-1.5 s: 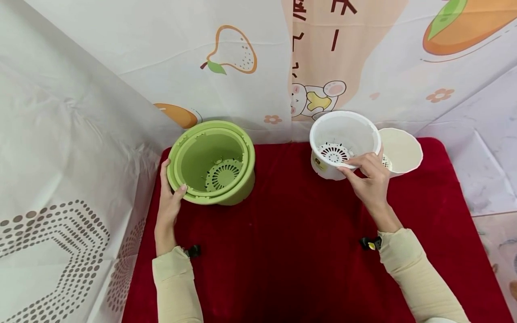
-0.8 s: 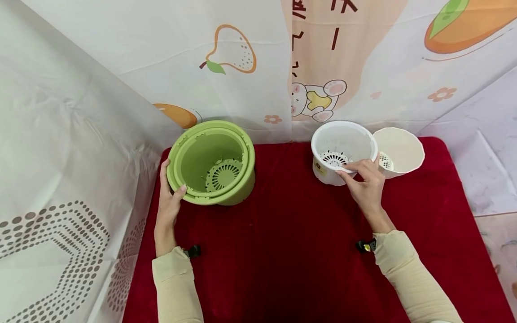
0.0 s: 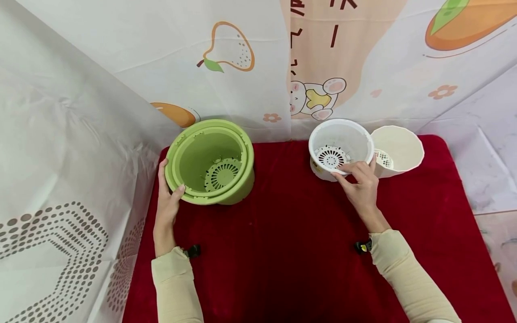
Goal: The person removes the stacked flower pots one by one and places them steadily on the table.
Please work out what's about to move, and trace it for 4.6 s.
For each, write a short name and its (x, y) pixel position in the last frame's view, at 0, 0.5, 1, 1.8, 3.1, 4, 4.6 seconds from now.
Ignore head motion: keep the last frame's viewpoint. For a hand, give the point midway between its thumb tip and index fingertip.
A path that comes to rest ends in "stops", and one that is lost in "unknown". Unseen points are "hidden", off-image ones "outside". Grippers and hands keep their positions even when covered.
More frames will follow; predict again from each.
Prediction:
right hand: (337, 173) (336, 171) (337, 170) (321, 164) (268, 162) (247, 164) (237, 171)

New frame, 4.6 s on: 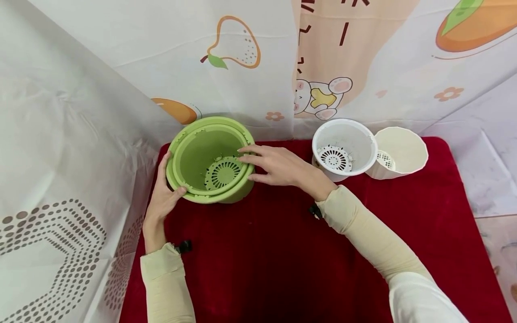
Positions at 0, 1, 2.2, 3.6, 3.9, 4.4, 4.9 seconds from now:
right hand: (239, 170) (238, 177) stops

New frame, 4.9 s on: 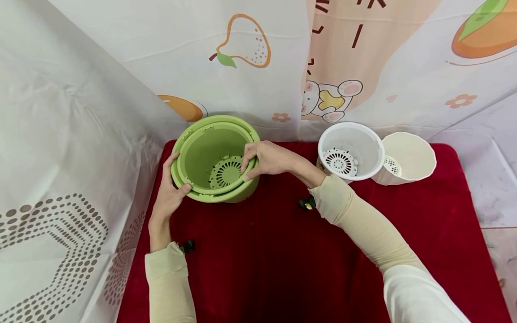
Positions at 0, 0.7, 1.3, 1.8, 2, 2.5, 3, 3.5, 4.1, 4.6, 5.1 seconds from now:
smaller green flower pot: (217, 159) (217, 158) (218, 159) (218, 158) (218, 157) (218, 156) (217, 153) (216, 150) (214, 146) (213, 139) (211, 134)
right hand: (241, 179) (239, 177) (241, 179) (240, 178) (240, 178) (241, 174) (241, 172) (241, 170) (242, 168) (244, 162) (246, 161)

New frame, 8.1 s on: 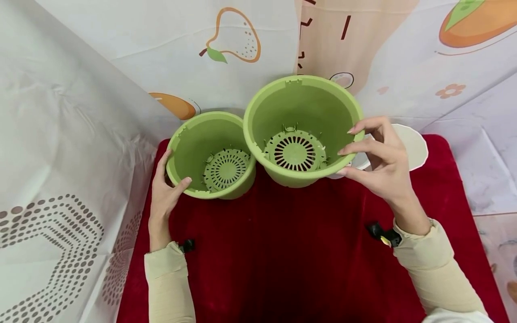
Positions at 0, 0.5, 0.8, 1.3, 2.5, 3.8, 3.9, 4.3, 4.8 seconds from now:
smaller green flower pot: (303, 131) (305, 131) (304, 137) (304, 138) (294, 152) (299, 161) (298, 162) (297, 164) (294, 165)
left hand: (176, 163) (171, 159) (171, 159) (167, 151) (169, 152) (184, 150) (188, 150) (207, 159) (220, 163)
right hand: (342, 164) (343, 167) (343, 176) (343, 176) (321, 187) (324, 197) (322, 197) (319, 199) (315, 197)

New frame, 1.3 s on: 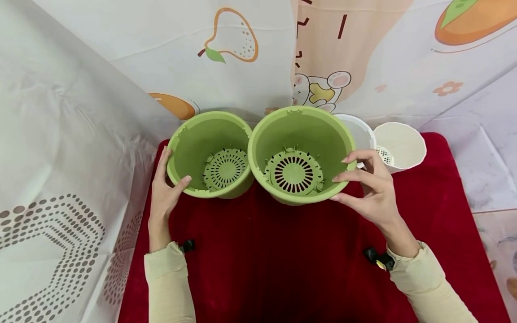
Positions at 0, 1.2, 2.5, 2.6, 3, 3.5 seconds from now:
smaller green flower pot: (301, 156) (293, 168) (297, 176) (297, 176) (295, 178) (293, 179)
left hand: (176, 163) (177, 164) (192, 163) (196, 164) (212, 172) (224, 176)
right hand: (336, 191) (317, 200) (320, 209) (319, 210) (315, 211) (312, 209)

